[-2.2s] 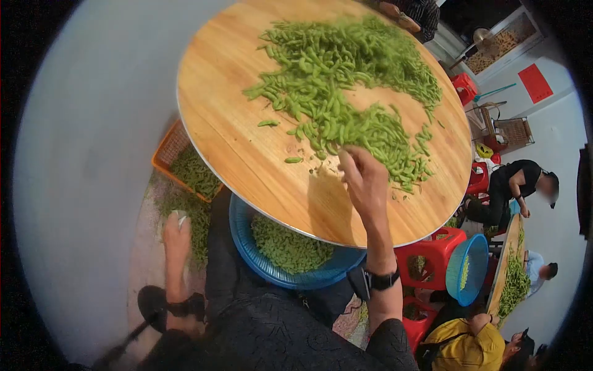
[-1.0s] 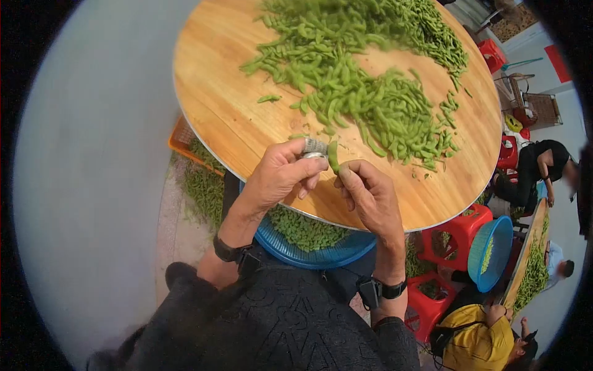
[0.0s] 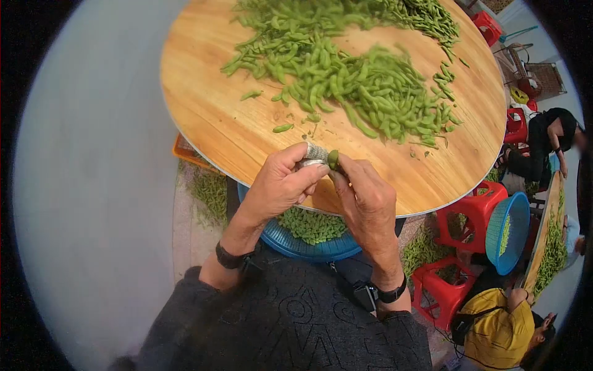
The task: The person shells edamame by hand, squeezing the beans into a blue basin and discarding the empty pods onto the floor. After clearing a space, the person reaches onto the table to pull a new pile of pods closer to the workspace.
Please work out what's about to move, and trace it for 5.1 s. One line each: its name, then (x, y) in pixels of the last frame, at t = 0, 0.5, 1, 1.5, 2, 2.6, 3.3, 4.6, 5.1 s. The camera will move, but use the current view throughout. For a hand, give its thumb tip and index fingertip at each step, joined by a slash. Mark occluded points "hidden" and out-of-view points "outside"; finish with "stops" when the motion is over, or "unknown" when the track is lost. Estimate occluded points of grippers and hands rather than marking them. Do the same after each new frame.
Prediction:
green edamame pod: (334, 160) (336, 165) (333, 178) (331, 184) (332, 176) (328, 173) (322, 159) (325, 167) (316, 165)
left hand: (323, 166)/(323, 170) (329, 171)/(324, 174) (325, 182)/(323, 185) (322, 182)/(317, 188) (320, 179)/(320, 181) (321, 181)/(318, 184) (311, 165)/(308, 171) (311, 173)/(314, 172) (302, 168)/(305, 166)
right hand: (337, 177)/(341, 156) (338, 182)/(338, 162) (339, 185)/(331, 183) (342, 184)/(329, 186) (338, 178)/(327, 177) (335, 167)/(324, 173) (328, 167)/(319, 174) (331, 175)/(325, 176) (331, 180)/(317, 178)

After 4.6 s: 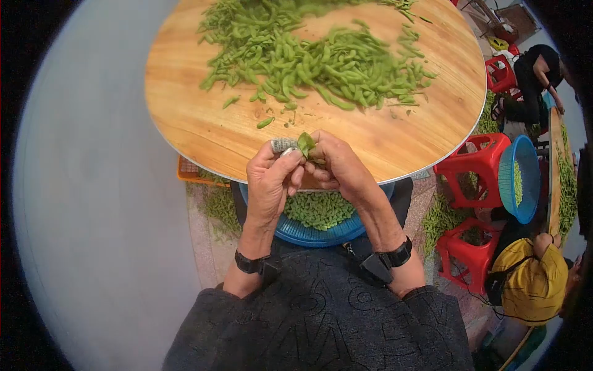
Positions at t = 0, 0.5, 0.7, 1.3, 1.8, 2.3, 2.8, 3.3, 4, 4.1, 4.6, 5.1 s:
green edamame pod: (306, 144) (297, 145) (236, 155) hidden hidden hidden hidden hidden hidden hidden hidden hidden
green edamame pod: hidden hidden hidden hidden hidden (288, 92) (288, 137) (294, 145) (299, 149) (299, 148) (306, 153) (313, 169)
left hand: (293, 152)/(296, 151) (283, 148)/(287, 147) (226, 163)/(227, 158) (198, 210)/(198, 213) (191, 196)/(193, 196) (208, 172)/(210, 166) (272, 147)/(277, 145) (282, 151)/(286, 152) (287, 153)/(288, 159) (291, 155)/(293, 160) (300, 162)/(301, 164) (303, 170)/(302, 176)
right hand: (314, 150)/(309, 153) (315, 155)/(303, 157) (317, 178)/(300, 181) (310, 192)/(298, 183) (280, 92)/(290, 89) (289, 91)/(294, 86) (299, 148)/(295, 145) (306, 154)/(302, 153) (308, 161)/(306, 149) (306, 161)/(307, 138) (312, 165)/(304, 155) (320, 163)/(310, 164)

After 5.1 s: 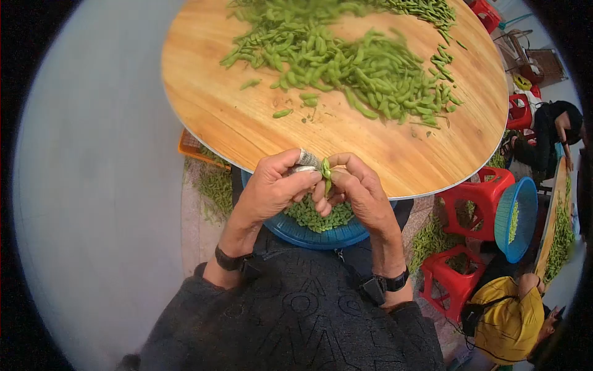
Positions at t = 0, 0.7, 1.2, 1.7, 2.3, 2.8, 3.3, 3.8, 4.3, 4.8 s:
green edamame pod: (326, 173) (332, 173) (332, 176) (334, 174) (336, 175) (273, 175) hidden hidden hidden hidden
green edamame pod: hidden hidden hidden hidden hidden hidden hidden (339, 80) (320, 95) (321, 149)
left hand: (317, 173)/(314, 179) (325, 177)/(322, 180) (330, 185)/(330, 186) (329, 179)/(326, 186) (324, 181)/(318, 181) (264, 184)/(265, 184) (189, 192)/(187, 195) (192, 175)/(194, 170) (248, 151)/(254, 142) (308, 157)/(316, 154)
right hand: (335, 169)/(323, 167) (340, 170)/(332, 162) (337, 174)/(332, 176) (340, 165)/(329, 172) (344, 174)/(330, 165) (331, 207)/(317, 187) (353, 136)/(353, 129) (330, 85)/(340, 84) (324, 104)/(332, 102) (327, 167)/(330, 154)

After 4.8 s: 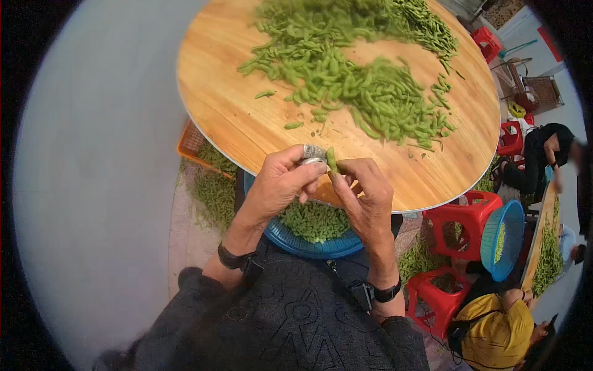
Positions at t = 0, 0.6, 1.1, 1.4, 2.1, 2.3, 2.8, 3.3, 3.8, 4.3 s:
green edamame pod: (332, 160) (340, 170) (341, 171) (342, 176) (340, 187) (338, 183) (330, 180) (327, 168) (327, 168) (329, 173)
left hand: (320, 166)/(326, 164) (331, 174)/(332, 175) (332, 173)/(331, 175) (331, 178)/(332, 180) (327, 184)/(331, 184) (327, 182)/(328, 184) (326, 187)/(327, 188) (322, 172)/(318, 176) (318, 174)/(320, 170) (320, 176)/(323, 173)
right hand: (336, 177)/(339, 166) (345, 188)/(349, 175) (343, 190)/(346, 174) (351, 187)/(343, 181) (350, 187)/(339, 189) (346, 188)/(334, 184) (338, 179)/(331, 171) (334, 169)/(324, 170) (336, 170)/(328, 172) (339, 172)/(331, 175)

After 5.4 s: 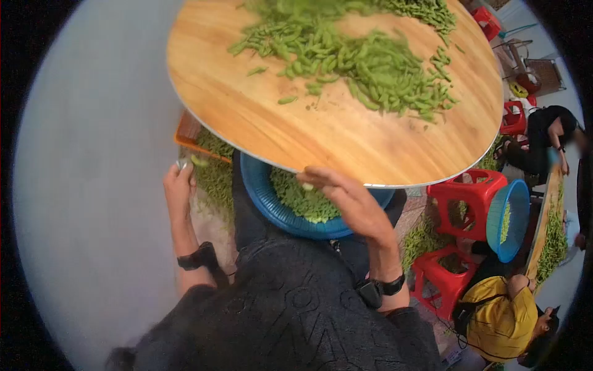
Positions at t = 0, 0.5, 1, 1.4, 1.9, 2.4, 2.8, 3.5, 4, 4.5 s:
green edamame pod: hidden hidden (381, 97) (364, 101) (351, 128) (349, 134) (350, 136) (351, 146) stops
left hand: (189, 166)/(189, 173) (195, 160)/(196, 162) (207, 143)/(209, 137) (281, 139)/(285, 133) (342, 138)/(342, 140) (339, 141)/(343, 140) (341, 142)/(344, 141) (341, 152)/(344, 151) (346, 159)/(348, 153) (344, 161)/(344, 159)
right hand: (327, 190)/(308, 171) (376, 117)/(375, 112) (374, 101)/(380, 98) (372, 110)/(370, 108) (355, 145)/(357, 131) (356, 152)/(360, 137) (357, 156)/(362, 140) (355, 163)/(350, 150) (352, 168)/(355, 149) (352, 169)/(358, 150)

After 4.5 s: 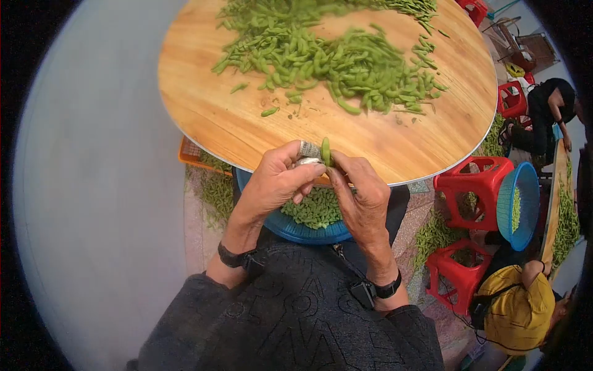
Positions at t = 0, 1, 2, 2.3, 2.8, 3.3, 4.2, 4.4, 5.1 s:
green edamame pod: (326, 153) (323, 158) (326, 171) (325, 175) (323, 178) (316, 175) (305, 187) (304, 189) (300, 193)
left hand: (322, 165)/(323, 164) (318, 171)/(318, 167) (317, 185)/(315, 183) (317, 183)/(317, 181) (310, 180)/(311, 182) (308, 181)/(308, 180) (295, 190)/(294, 189) (295, 193)/(295, 191) (289, 201)/(289, 197)
right hand: (332, 173)/(334, 153) (331, 178)/(330, 160) (330, 179)/(320, 172) (333, 179)/(320, 175) (331, 174)/(319, 174) (322, 177)/(309, 170) (314, 183)/(303, 176) (310, 186)/(304, 179) (306, 194)/(298, 188)

